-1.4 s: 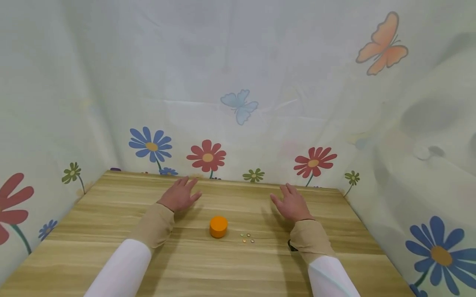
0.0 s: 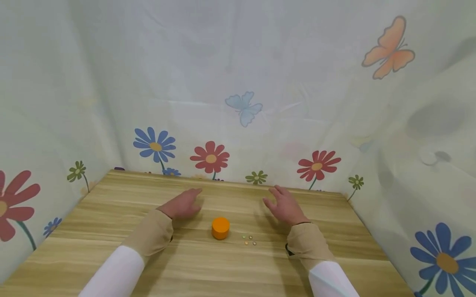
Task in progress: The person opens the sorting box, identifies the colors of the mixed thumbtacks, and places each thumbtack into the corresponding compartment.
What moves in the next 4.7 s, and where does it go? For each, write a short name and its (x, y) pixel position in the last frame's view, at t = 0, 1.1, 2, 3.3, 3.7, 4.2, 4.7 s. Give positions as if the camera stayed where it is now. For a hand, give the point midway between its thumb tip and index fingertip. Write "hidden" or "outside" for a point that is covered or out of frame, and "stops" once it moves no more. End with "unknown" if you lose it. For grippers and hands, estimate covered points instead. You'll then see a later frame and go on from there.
left hand: (207, 196) (223, 223) (227, 228) stops
right hand: (270, 193) (259, 200) (249, 202) (223, 223) stops

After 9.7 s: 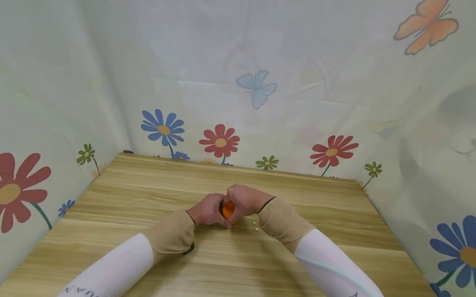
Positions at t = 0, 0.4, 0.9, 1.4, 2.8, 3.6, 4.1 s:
orange round tin lid: (229, 209) (229, 208) (230, 209) (229, 209) (234, 205) (245, 201) (251, 201)
right hand: (232, 215) (232, 215) (233, 214) (233, 215) (234, 205) (248, 202) (254, 202)

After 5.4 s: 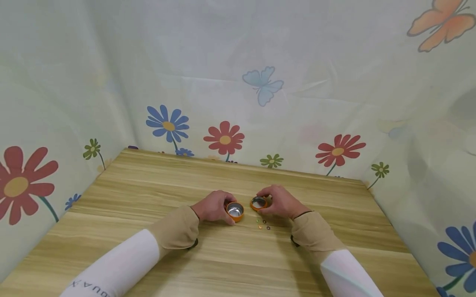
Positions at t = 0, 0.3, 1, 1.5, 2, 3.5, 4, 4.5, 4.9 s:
right hand: (260, 203) (261, 204) (262, 202) (264, 204) (266, 206) (269, 216) (261, 218) stops

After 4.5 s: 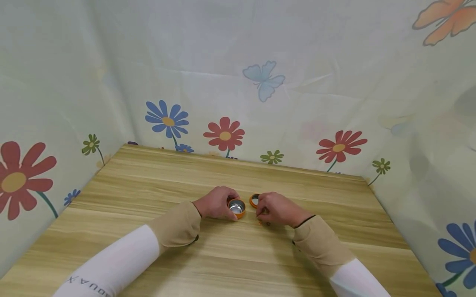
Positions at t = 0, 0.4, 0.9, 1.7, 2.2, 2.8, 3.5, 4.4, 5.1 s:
green thumbtack: (257, 216) (257, 216) (256, 215) (255, 201) (260, 198) (266, 204) (264, 202) (264, 200) (258, 195)
right hand: (261, 215) (262, 213) (262, 214) (258, 201) (265, 201) (268, 206) (266, 204) (266, 201) (262, 198)

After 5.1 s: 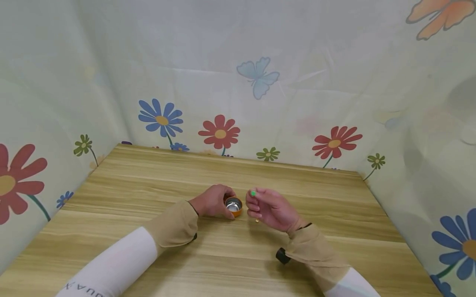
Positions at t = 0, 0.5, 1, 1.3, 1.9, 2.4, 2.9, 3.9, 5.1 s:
green thumbtack: (254, 193) (241, 194) (237, 197) hidden hidden hidden hidden hidden hidden
right hand: (258, 196) (245, 195) (241, 198) (240, 199) (241, 201) (240, 201) (241, 201) (267, 213) (263, 213)

